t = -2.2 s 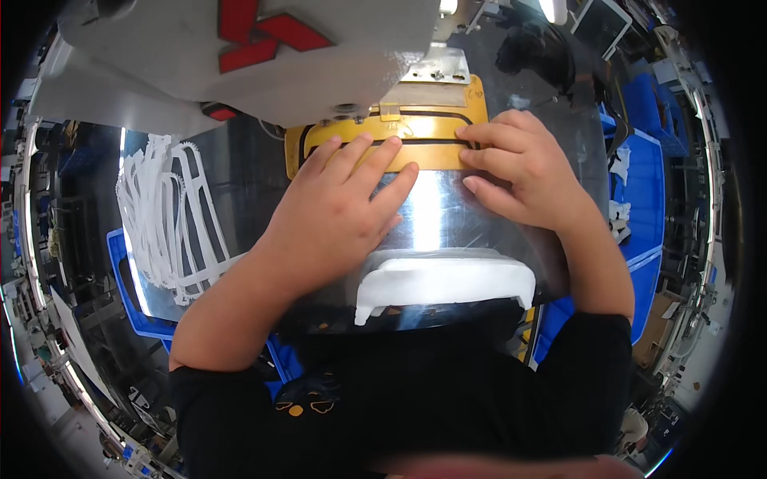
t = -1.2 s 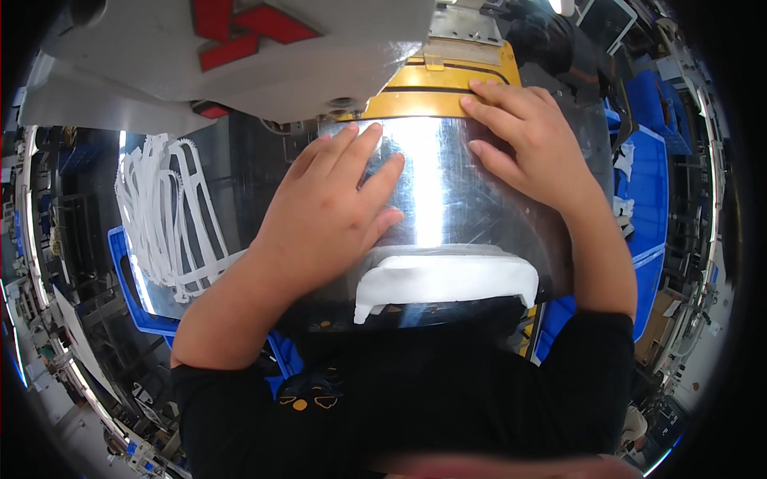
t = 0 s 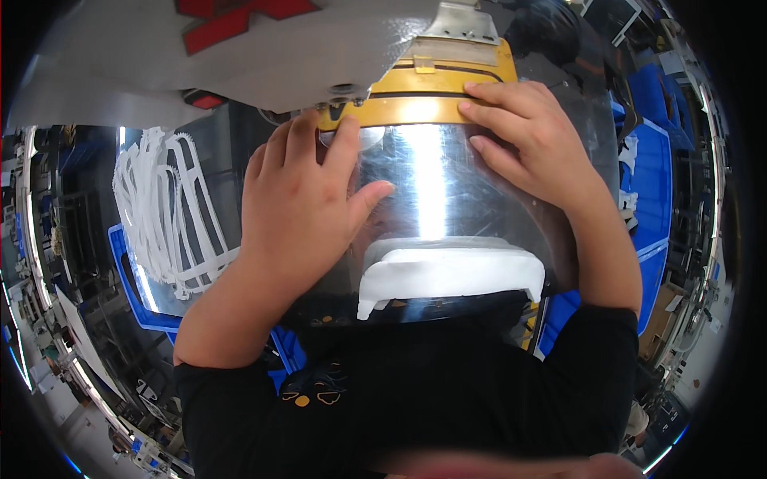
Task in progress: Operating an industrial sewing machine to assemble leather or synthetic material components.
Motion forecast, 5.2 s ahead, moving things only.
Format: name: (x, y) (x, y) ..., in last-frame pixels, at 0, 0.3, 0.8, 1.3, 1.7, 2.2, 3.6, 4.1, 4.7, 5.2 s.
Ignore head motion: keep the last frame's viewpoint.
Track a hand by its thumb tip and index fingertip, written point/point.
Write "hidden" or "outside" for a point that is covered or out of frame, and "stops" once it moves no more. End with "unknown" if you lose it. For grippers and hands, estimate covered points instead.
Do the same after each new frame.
yellow hinged sewing template: (417, 87) (399, 86) (362, 88) (317, 100) (292, 109) (285, 108) (294, 126) (339, 118) (334, 115) (435, 116)
left hand: (377, 186)/(344, 122) (372, 186)/(331, 113) (366, 185)/(331, 114) (368, 188)/(327, 121) (366, 189)/(328, 115) (367, 182)/(330, 102) (381, 198)/(338, 142) (407, 207)/(389, 140) (406, 202)/(385, 138) (399, 204)/(384, 147)
right hand: (482, 135)/(469, 107) (479, 135)/(460, 110) (472, 145)/(447, 120) (468, 155)/(444, 130) (467, 157)/(443, 128) unknown

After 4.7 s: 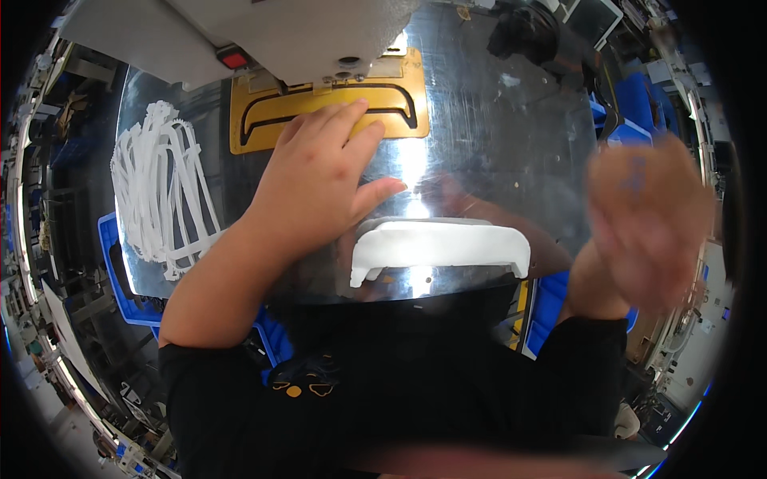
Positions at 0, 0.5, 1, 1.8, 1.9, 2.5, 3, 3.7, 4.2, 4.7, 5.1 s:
yellow hinged sewing template: (328, 103) (419, 105) (435, 97) stops
black leather piece with brown stripe: hidden hidden (435, 101) (434, 104) (449, 134) (176, 120) hidden hidden hidden hidden hidden
thin white notched frame strip: hidden hidden hidden (208, 252) (208, 252) (208, 252) (208, 252) (365, 152) (439, 117) (439, 101) (441, 104)
left hand: (392, 184)/(374, 126) (385, 186)/(372, 133) (380, 172)/(367, 136) (387, 154)/(368, 106) (396, 163)/(389, 111) (118, 213)/(116, 192) (157, 265)/(145, 253) (256, 178)/(255, 174) (370, 170)/(373, 123) (369, 179)/(360, 119) (360, 173)/(355, 118)
right hand: (610, 266)/(629, 247) (465, 107)/(460, 88) (506, 103)/(500, 94) (488, 117)/(490, 100) (499, 139)/(500, 125) (545, 114)/(541, 73) (491, 116)/(482, 91) (495, 114)/(448, 114) (488, 104)/(482, 86) (496, 103)/(512, 91) (491, 116)/(519, 103)

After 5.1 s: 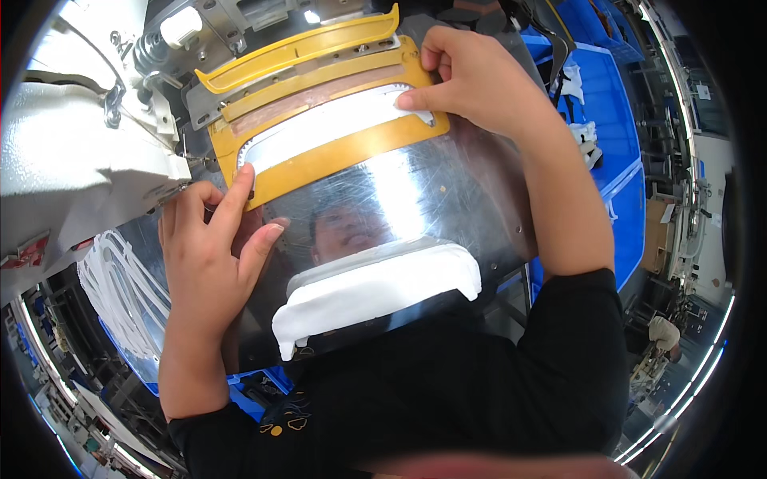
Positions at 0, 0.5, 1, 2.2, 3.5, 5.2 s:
thin white notched frame strip: (330, 122) (321, 125) (306, 130) (311, 140) hidden hidden
white curved lining piece: (378, 289) (378, 289) (378, 289) (368, 289) (326, 122) (330, 127)
left hand: (274, 230)/(246, 176) (266, 229)/(246, 181) (270, 225)/(251, 178) (323, 292)/(296, 289) (253, 215)/(251, 185) (239, 216)/(242, 201)
right hand: (404, 103)/(436, 74) (416, 104)/(421, 81) (380, 156)/(378, 150) (363, 275)/(342, 232) (385, 95)/(393, 91) (404, 109)/(442, 83)

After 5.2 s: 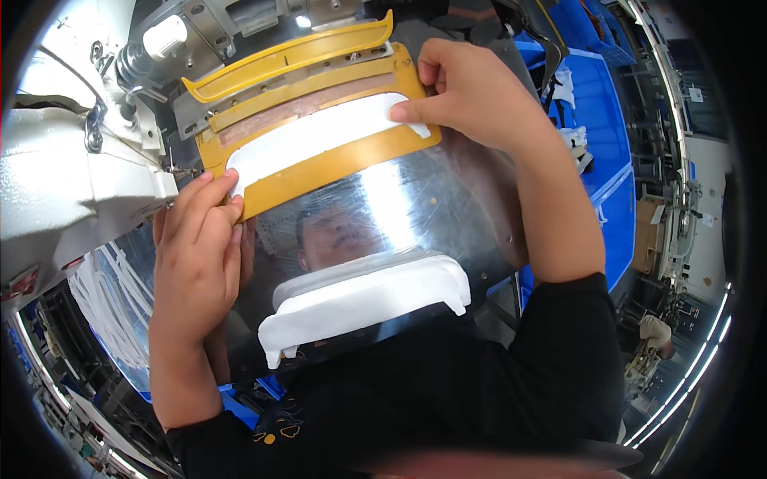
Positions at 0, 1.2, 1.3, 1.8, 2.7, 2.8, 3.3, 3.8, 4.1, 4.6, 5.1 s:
black leather piece with brown stripe: hidden hidden hidden outside (313, 142) (314, 138) (304, 137) stops
left hand: (230, 224)/(232, 210) (236, 244)/(240, 219) (238, 243)/(241, 218) (253, 237)/(253, 214) (253, 232)/(247, 217) (251, 230)/(244, 218) (265, 241)/(248, 202) (278, 244)/(254, 186) (278, 241)/(251, 183) (273, 240)/(256, 191) (268, 243)/(258, 200)
right hand: (396, 116)/(435, 89) (433, 41)/(434, 32) (451, 16)/(452, 11) outside (302, 132)/(310, 122) (292, 144)/(303, 131) (288, 142)/(302, 122) (287, 140)/(299, 121) (286, 145)/(294, 124) (261, 150)/(279, 128) (259, 161)/(272, 131)

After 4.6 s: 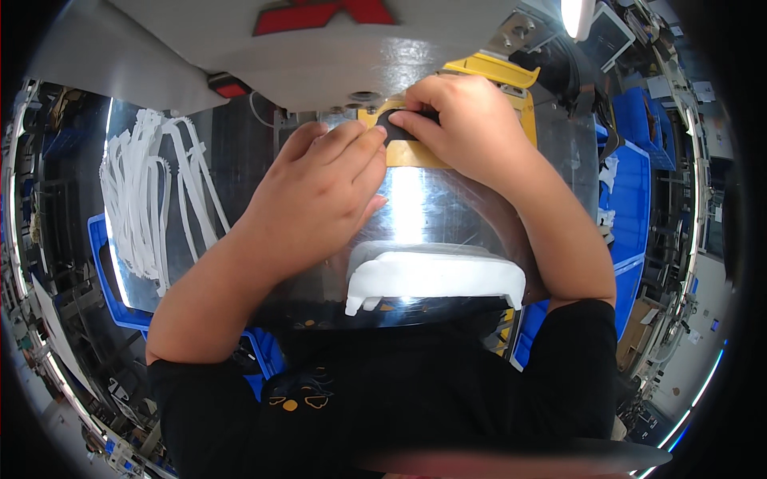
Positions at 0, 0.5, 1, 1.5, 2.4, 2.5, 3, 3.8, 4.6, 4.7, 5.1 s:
black leather piece with brown stripe: (441, 125) (439, 127) (437, 124) (445, 125) (448, 131) (448, 131) (444, 133) (447, 134) (457, 130) (457, 130) hidden
left hand: (373, 201)/(378, 151) (368, 202)/(381, 159) (366, 199)/(382, 159) (367, 197)/(374, 149) (350, 199)/(354, 151) (347, 200)/(351, 153) (337, 203)/(339, 155) (339, 195)/(334, 155) (361, 208)/(360, 155) (364, 206)/(361, 156) (362, 200)/(358, 160)
right hand: (394, 120)/(413, 110) (390, 128)/(406, 110) (393, 122)/(408, 113) (423, 124)/(453, 114) (497, 137)/(524, 154) (496, 139)/(522, 153) (495, 144)/(515, 157) (533, 177)/(513, 164) (542, 131)/(545, 126) (548, 118)/(555, 112) (540, 106)/(537, 105)

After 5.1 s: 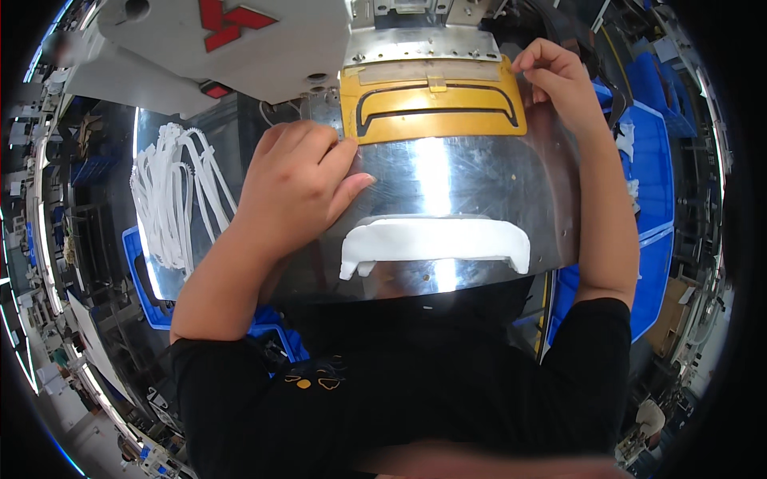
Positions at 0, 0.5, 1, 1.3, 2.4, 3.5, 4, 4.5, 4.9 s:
yellow hinged sewing template: (434, 103) (377, 104) (361, 104) (358, 110) (411, 86) (408, 78) (392, 89) (359, 91) (333, 95)
left hand: (358, 179)/(350, 143) (366, 180)/(356, 135) (368, 186)/(354, 132) (374, 193)/(356, 134) (377, 205)/(367, 147) (356, 175)/(333, 118) (353, 174)/(326, 116) (348, 171)/(322, 112) (345, 171)/(319, 108)
right hand: (527, 71)/(523, 69) (515, 76)/(510, 77) (510, 90)/(502, 87) (485, 136)/(465, 119) (476, 124)/(469, 106) (480, 116)/(466, 94) (467, 123)/(456, 106) (463, 135)/(439, 109) (465, 137)/(439, 115)

